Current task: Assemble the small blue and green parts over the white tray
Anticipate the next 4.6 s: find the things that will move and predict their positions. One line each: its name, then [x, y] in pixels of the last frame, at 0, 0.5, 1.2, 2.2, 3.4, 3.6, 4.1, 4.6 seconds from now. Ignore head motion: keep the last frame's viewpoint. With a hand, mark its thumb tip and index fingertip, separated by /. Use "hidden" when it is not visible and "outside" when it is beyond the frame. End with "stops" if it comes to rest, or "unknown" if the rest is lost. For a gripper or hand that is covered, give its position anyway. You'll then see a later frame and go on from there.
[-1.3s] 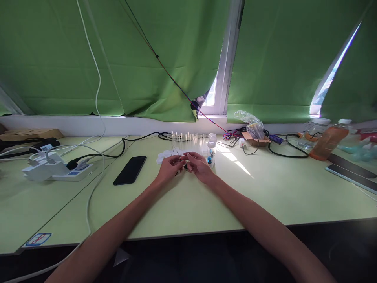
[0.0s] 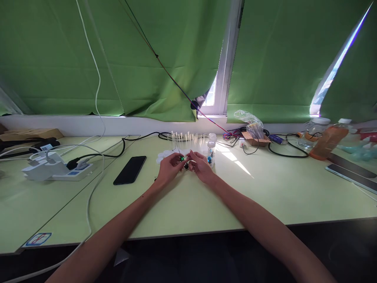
right hand: [191, 151]/[189, 156] [191, 150]/[190, 157] [190, 151]/[190, 159] [192, 152]/[197, 162] [191, 151]/[195, 163] stops

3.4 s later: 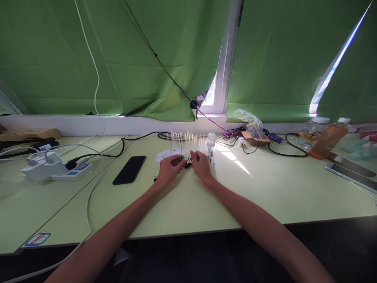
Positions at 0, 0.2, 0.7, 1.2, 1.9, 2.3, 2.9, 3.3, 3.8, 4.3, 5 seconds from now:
shiny green part with thin stem: [183, 158] [181, 158] [180, 158] [176, 158] [172, 154] [171, 155] [170, 155] [172, 155] hidden hidden hidden
left hand: [187, 161]/[185, 161] [185, 160]/[184, 160] [184, 160]/[183, 160] [182, 159]/[181, 158] [177, 155]/[176, 155] [175, 153]/[174, 154] [175, 154]/[173, 154] [176, 155]/[175, 153] [171, 151]/[169, 152] [173, 153]/[172, 153] [175, 154]/[172, 154]
right hand: [191, 151]/[194, 162] [189, 152]/[191, 163] [189, 153]/[191, 164] [189, 153]/[192, 164] [182, 167]/[185, 171] [182, 170]/[187, 173] [185, 167]/[188, 170] [186, 163]/[185, 163] [180, 171]/[176, 164] [179, 177]/[168, 172] [178, 176]/[173, 173]

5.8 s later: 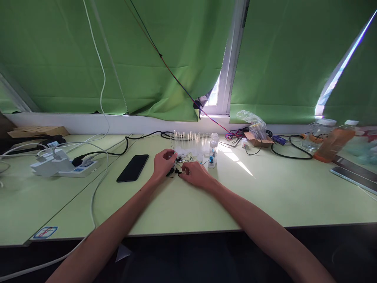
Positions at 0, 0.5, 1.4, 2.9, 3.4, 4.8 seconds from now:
small black part: hidden [181, 171] [183, 170] [187, 158] stops
right hand: [182, 175]/[183, 173] [187, 172]/[184, 171] [184, 172]/[184, 170] [185, 161]/[185, 159] [185, 160]/[186, 158] [187, 155]/[188, 163]

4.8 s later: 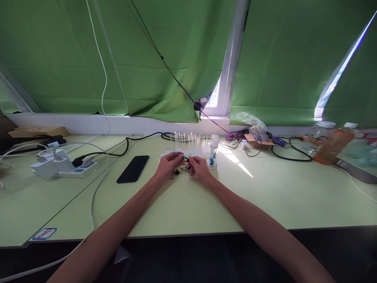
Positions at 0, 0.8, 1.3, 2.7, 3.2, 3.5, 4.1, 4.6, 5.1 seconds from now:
left hand: [185, 156]/[183, 155] [187, 157]/[183, 155] [185, 156]/[183, 155] [185, 156]/[183, 155] [185, 157]/[184, 156] [187, 157]/[184, 156] [188, 159]/[185, 156] [183, 153]/[184, 155] [183, 152]/[180, 162]

